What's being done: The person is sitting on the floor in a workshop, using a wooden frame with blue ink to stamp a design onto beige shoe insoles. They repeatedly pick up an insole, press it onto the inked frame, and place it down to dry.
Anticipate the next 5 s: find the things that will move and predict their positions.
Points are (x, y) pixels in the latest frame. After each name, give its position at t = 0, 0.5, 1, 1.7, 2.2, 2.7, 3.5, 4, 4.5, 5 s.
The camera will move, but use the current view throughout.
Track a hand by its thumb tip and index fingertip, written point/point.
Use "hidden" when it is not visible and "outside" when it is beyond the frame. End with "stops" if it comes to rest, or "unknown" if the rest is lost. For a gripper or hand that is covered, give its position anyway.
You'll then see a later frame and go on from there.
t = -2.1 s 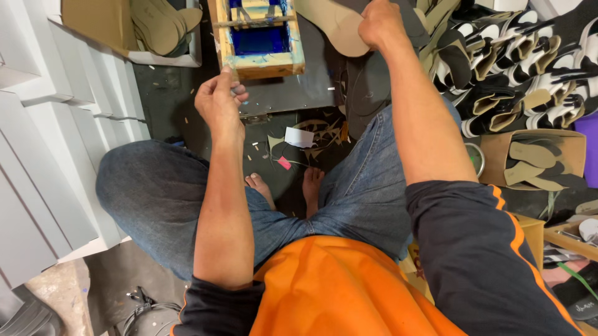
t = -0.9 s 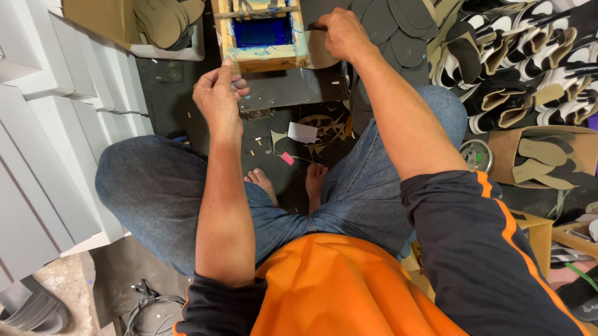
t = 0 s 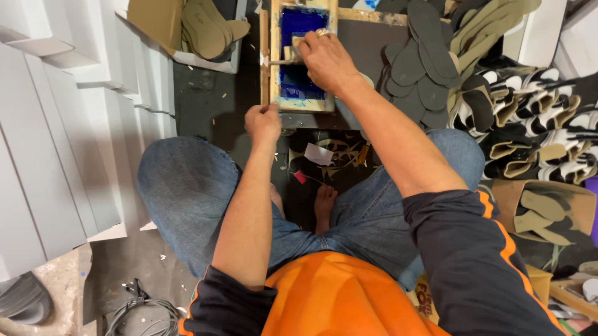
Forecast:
wooden screen frame with blue ink: (303, 54) (303, 52) (303, 52) (299, 52) (303, 38) (304, 42) (301, 52) stops
wooden squeegee: (301, 51) (293, 68) (317, 69) (295, 49) (308, 33) stops
beige insole with dark underside: (363, 86) (363, 86) (363, 86) (363, 86) (349, 82) (376, 59) outside hidden hidden hidden
beige insole with dark underside: (430, 39) (430, 39) (430, 39) (430, 39) (430, 39) (430, 39) (430, 39) (430, 39) (428, 35) (416, 26)
left hand: (274, 102)/(276, 113) (274, 101)/(273, 110) (275, 102)/(273, 110) (273, 101)/(272, 113) (271, 77)/(269, 91) (268, 83)/(268, 95) (271, 101)/(272, 108) stops
right hand: (314, 58)/(302, 43) (297, 56)/(290, 70) (320, 70)/(314, 79) (322, 46)/(299, 33) (365, 84)/(352, 60) (397, 60)/(390, 54) outside (445, 59)/(448, 55) (429, 65)/(440, 50) (440, 59)/(441, 45)

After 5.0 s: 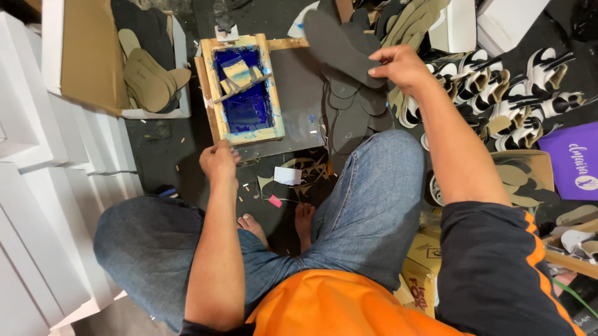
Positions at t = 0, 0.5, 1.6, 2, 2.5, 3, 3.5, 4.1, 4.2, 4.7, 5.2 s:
wooden squeegee: (239, 80) (239, 80) (239, 80) (239, 80) (239, 80) (239, 80) (239, 80) (235, 94) (240, 107) (245, 108) (248, 97)
beige insole with dark underside: (341, 49) (336, 89) (315, 80) (299, 92) (294, 99) (296, 102) (280, 112) stops
left hand: (225, 141)/(227, 147) (225, 141)/(226, 147) (216, 126)/(218, 137) (212, 123)/(216, 131) (212, 122)/(215, 132) (213, 122)/(215, 132) (221, 135)/(222, 141) (229, 141)/(231, 150) stops
right hand: (369, 73)/(367, 61) (354, 84)/(350, 64) (353, 49)/(351, 43) (298, 105)/(304, 108) (289, 114)/(295, 113) (290, 115)/(300, 116) (294, 81)/(296, 78) (243, 85)/(236, 89) (240, 109)/(233, 109) (246, 105)/(244, 117) (261, 98)/(255, 104)

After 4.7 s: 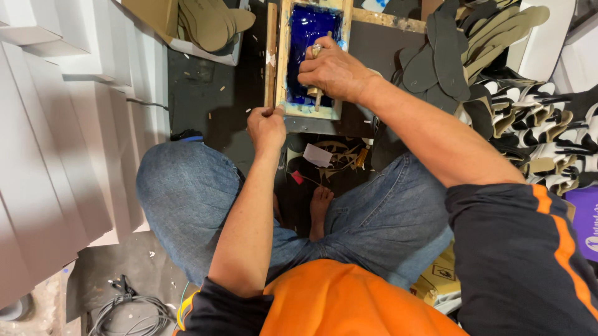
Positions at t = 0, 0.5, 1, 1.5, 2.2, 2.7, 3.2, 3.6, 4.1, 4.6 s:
wooden squeegee: (319, 77) (324, 65) (311, 47) (324, 40) stops
beige insole with dark underside: (372, 77) (372, 77) (372, 77) (358, 92) (437, 54) hidden hidden hidden hidden hidden
beige insole with dark underside: (448, 56) (448, 56) (448, 56) (448, 56) (448, 56) (448, 56) (448, 57) (473, 42) (381, 78) (363, 91)
left hand: (280, 106)/(278, 114) (280, 105)/(279, 116) (280, 101)/(276, 110) (280, 92)/(275, 104) (277, 96)/(274, 105) (278, 97)/(272, 104) (279, 97)/(276, 106) (278, 96)/(275, 105) (283, 84)/(279, 92) (283, 84)/(279, 92)
right hand: (314, 72)/(309, 85) (331, 69)/(325, 74) (315, 66)/(313, 26) (361, 87)/(365, 61) (455, 77)/(456, 73) outside (436, 92)/(453, 69) (500, 65)/(488, 75) (408, 80)/(397, 71) (378, 85)/(368, 76)

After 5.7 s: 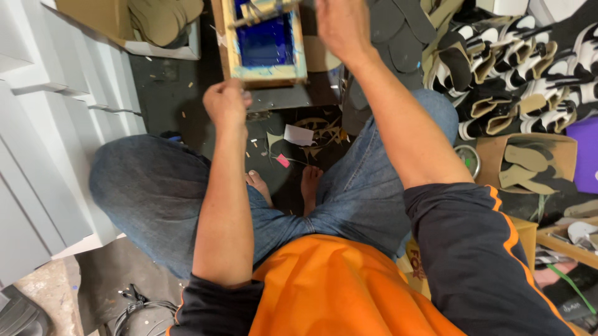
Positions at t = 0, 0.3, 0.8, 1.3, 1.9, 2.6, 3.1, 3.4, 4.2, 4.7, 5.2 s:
wooden squeegee: (262, 11) (254, 20) (255, 49) (277, 45) (250, 23) (260, 17) stops
beige insole with dark underside: (318, 54) (318, 54) (318, 54) (318, 54) (318, 54) (319, 52) outside outside hidden hidden hidden
beige insole with dark underside: (411, 13) (411, 13) (411, 13) (411, 13) (411, 13) (411, 13) (411, 13) (411, 13) outside outside (374, 57)
left hand: (237, 82)/(236, 84) (240, 86)/(244, 96) (243, 87)/(243, 96) (241, 86)/(242, 96) (239, 82)/(239, 95) (234, 73)/(233, 86) stops
right hand: outside (270, 13)/(251, 1) (257, 40)/(248, 54) (282, 41)/(279, 55) (280, 24)/(257, 6) (335, 41)/(335, 47) (410, 13)/(406, 12) outside (411, 27)/outside outside (446, 22)/(416, 5)

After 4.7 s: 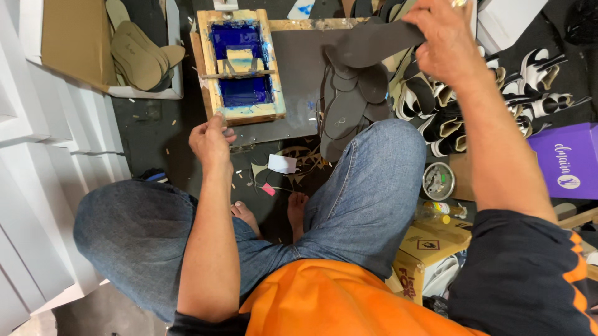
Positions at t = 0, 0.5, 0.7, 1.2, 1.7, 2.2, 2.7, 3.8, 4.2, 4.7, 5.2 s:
wooden squeegee: (239, 66) (239, 66) (239, 66) (239, 66) (239, 66) (239, 66) (239, 66) (231, 73) (235, 92) (252, 90) (232, 66)
beige insole with dark underside: (376, 43) (345, 94) (336, 103) (349, 83) (318, 68) (298, 84) (296, 83) (300, 82) (300, 82) hidden hidden
left hand: (218, 114)/(217, 124) (217, 113)/(216, 123) (218, 114)/(218, 123) (220, 113)/(217, 122) (211, 104)/(212, 112) (213, 104)/(215, 111) (213, 103)/(214, 112) (227, 125)/(225, 132) stops
right hand: (430, 42)/(406, 17) (403, 63)/(376, 50) (368, 85)/(353, 69) (316, 129)/(315, 124) (367, 51)/(369, 51) (315, 79)/(315, 79) (310, 79)/(314, 80) (248, 71)/(231, 63) (244, 84)/(227, 98) (253, 88)/(257, 98) (259, 61)/(234, 52)

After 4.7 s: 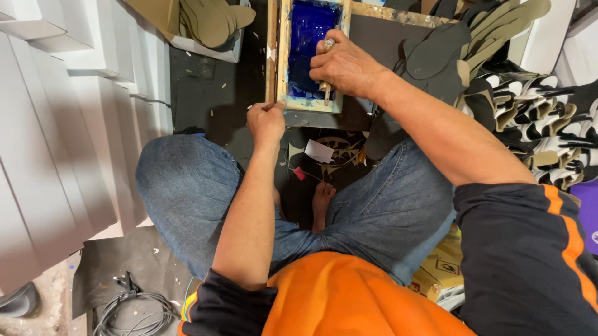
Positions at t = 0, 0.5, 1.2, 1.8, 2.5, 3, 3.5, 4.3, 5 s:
wooden screen frame with blue ink: (314, 52) (312, 52) (317, 43) (317, 47) (318, 44) (322, 44) (324, 53) (324, 67) (317, 64)
wooden squeegee: (326, 73) (313, 43) (321, 47) stops
beige insole with dark underside: hidden hidden (363, 78) outside hidden hidden hidden hidden hidden
beige insole with dark underside: (437, 49) (437, 49) (437, 49) (437, 49) (442, 50) (414, 57) (386, 64) (366, 83) (369, 88)
left hand: (281, 101)/(279, 109) (280, 100)/(282, 110) (277, 90)/(275, 99) (276, 91)/(275, 101) (277, 89)/(277, 99) (279, 79)/(278, 89) (282, 76)/(280, 84) (283, 78)/(282, 86) (276, 91)/(279, 96)
right hand: (322, 70)/(323, 82) (336, 43)/(314, 28) (363, 87)/(376, 61) outside (407, 71)/(430, 56) unknown

